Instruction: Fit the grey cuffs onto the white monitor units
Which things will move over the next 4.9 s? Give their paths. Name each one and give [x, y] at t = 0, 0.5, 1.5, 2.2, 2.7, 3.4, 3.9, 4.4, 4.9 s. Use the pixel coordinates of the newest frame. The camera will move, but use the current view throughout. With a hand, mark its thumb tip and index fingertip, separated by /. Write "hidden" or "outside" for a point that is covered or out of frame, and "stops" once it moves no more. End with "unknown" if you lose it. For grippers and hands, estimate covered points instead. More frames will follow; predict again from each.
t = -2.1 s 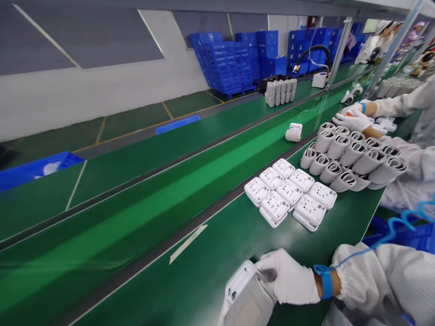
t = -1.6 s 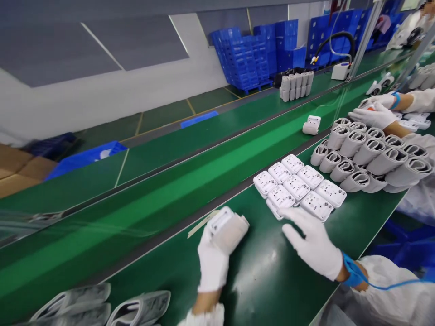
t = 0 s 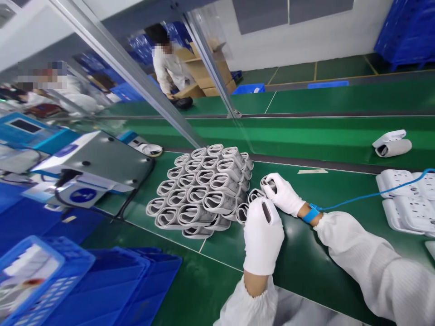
white monitor unit: [266, 212] [303, 224] [347, 232] [346, 224] [346, 226] [361, 221] [383, 214] [388, 227] [389, 209]
grey cuff: [270, 186] [304, 187] [367, 243] [364, 240] [361, 245] [357, 241] [349, 237] [358, 248] [371, 230]
left hand: [268, 211]/[274, 203] [299, 211]/[292, 198] [339, 204]/[363, 237] [353, 212]/[349, 237] [358, 222]/[354, 233] [341, 240]/[337, 209] [366, 222]/[358, 216] [365, 231]/[358, 223] [372, 218]/[362, 210]
right hand: [265, 185]/[265, 181] [312, 192]/[309, 174] [365, 253]/[376, 214] [359, 245]/[365, 210] [360, 247]/[356, 216] [361, 254]/[365, 240] [363, 234]/[350, 219] [350, 247]/[343, 240] [362, 224]/[353, 223]

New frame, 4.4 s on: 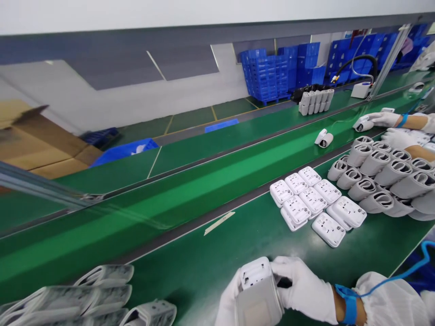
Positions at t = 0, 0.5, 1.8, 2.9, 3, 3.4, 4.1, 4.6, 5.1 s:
white monitor unit: [255, 273] [261, 243] [251, 180] stops
grey cuff: [259, 305] [267, 268] [257, 186] stops
white monitor unit: [328, 229] [328, 229] [217, 323] [233, 310] [249, 308] [275, 292] [283, 283] [279, 284] [278, 276]
grey cuff: [150, 316] [150, 316] [150, 316] [244, 262] [259, 260] [297, 281] [297, 272] [289, 279] [287, 277]
left hand: [264, 271]/[265, 258] [269, 246]/[266, 239] outside/[203, 283] [227, 289]/[243, 267] [235, 283]/[251, 259] outside/[271, 247] [250, 272]/[278, 254] [251, 267]/[275, 257] [261, 268]/[271, 255]
right hand: [260, 302]/[260, 291] [272, 251]/[268, 255] outside/[199, 299] [235, 306]/[233, 246] [249, 291]/[246, 245] [298, 304]/[274, 260] [293, 293]/[276, 250] [287, 290]/[267, 259] [284, 289]/[268, 254]

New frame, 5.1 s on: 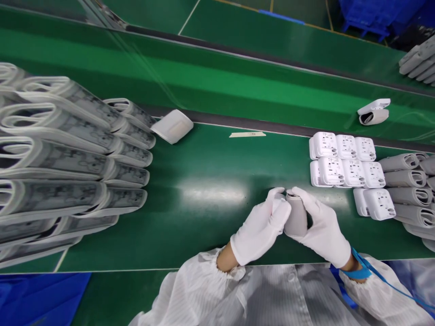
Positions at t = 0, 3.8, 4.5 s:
white monitor unit: [279, 208] [319, 197] [333, 174]
grey cuff: [296, 216] [311, 231] [326, 200]
left hand: [286, 198]/[286, 193] [288, 193]/[298, 204] [301, 170]/[296, 164]

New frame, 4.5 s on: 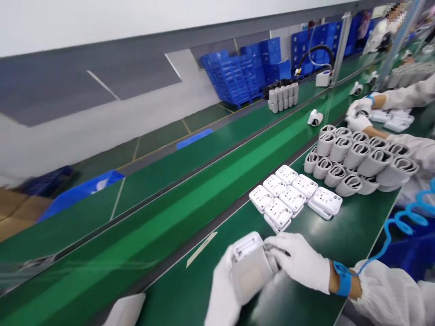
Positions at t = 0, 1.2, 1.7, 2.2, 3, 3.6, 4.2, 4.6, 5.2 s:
white monitor unit: [247, 246] [182, 224] stops
grey cuff: [253, 275] [186, 238] stops
white monitor unit: [326, 200] outside outside [259, 309] [276, 286] [274, 276] [273, 262] [285, 263] [264, 287]
grey cuff: [126, 311] [126, 311] [156, 303] [267, 284] [284, 274] [289, 271] [290, 290] [299, 292] [278, 321]
left hand: [245, 247]/[246, 239] outside outside outside/[230, 290] [274, 294]/[244, 266] [269, 313]/[249, 273] [218, 321]/outside [234, 321]/[246, 324] [235, 306]/[241, 290]
right hand: [273, 250]/[267, 250] outside outside/[130, 304] outside/[228, 278] [275, 286]/[245, 272] [278, 296]/[260, 256] [271, 287]/[261, 270] [287, 288]/[264, 279] [258, 310]/[245, 305]

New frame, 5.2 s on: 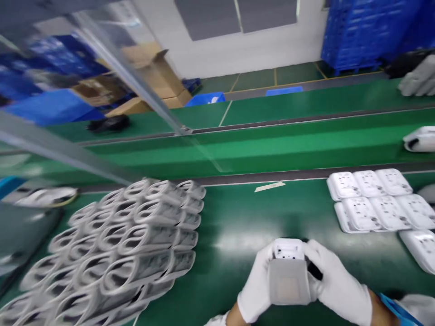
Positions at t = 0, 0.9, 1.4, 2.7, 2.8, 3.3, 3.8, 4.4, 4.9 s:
white monitor unit: [288, 249] [279, 167] [333, 138] stops
grey cuff: [290, 281] [281, 183] [333, 149] stops
white monitor unit: [421, 249] [421, 249] [421, 249] [421, 249] [421, 249] [421, 249] [410, 270] [397, 296] [274, 264]
grey cuff: [165, 192] hidden hidden [275, 221] [278, 221] [305, 244] outside outside [338, 238]
grey cuff: [158, 213] hidden hidden [255, 232] [258, 232] [256, 221] stops
grey cuff: [136, 270] hidden hidden [206, 253] [211, 251] [219, 247] stops
left hand: [300, 256]/[302, 247] [298, 161]/[301, 164] [282, 145]/[280, 139] [254, 240]/[264, 233] [258, 239]/[267, 226] [271, 240]/[290, 227] unknown
right hand: [301, 270]/[291, 256] [317, 230]/[309, 217] [307, 250]/[296, 238] [259, 241]/[265, 202] [266, 238]/[268, 203] [324, 226]/[301, 224] outside outside [339, 267]/[334, 210]

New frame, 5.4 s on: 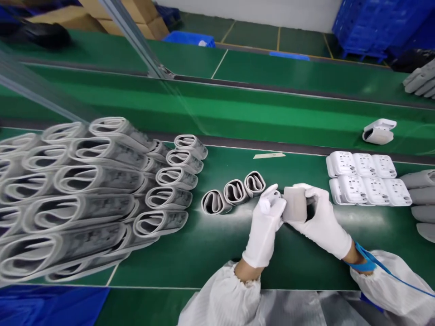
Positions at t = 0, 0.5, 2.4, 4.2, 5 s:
white monitor unit: [273, 203] [279, 210] [281, 205] [296, 122] [296, 122]
grey cuff: [295, 204] [307, 203] [289, 226] [298, 133] [298, 133]
grey cuff: [255, 184] [255, 184] [255, 184] [244, 174] [335, 232]
left hand: [285, 197]/[277, 185] [270, 198]/[277, 182] [286, 203]/[287, 213] unknown
right hand: [286, 216]/[304, 197] [303, 219]/[315, 191] [302, 218]/[295, 208] [239, 187]/[245, 160] [363, 231]/[333, 210]

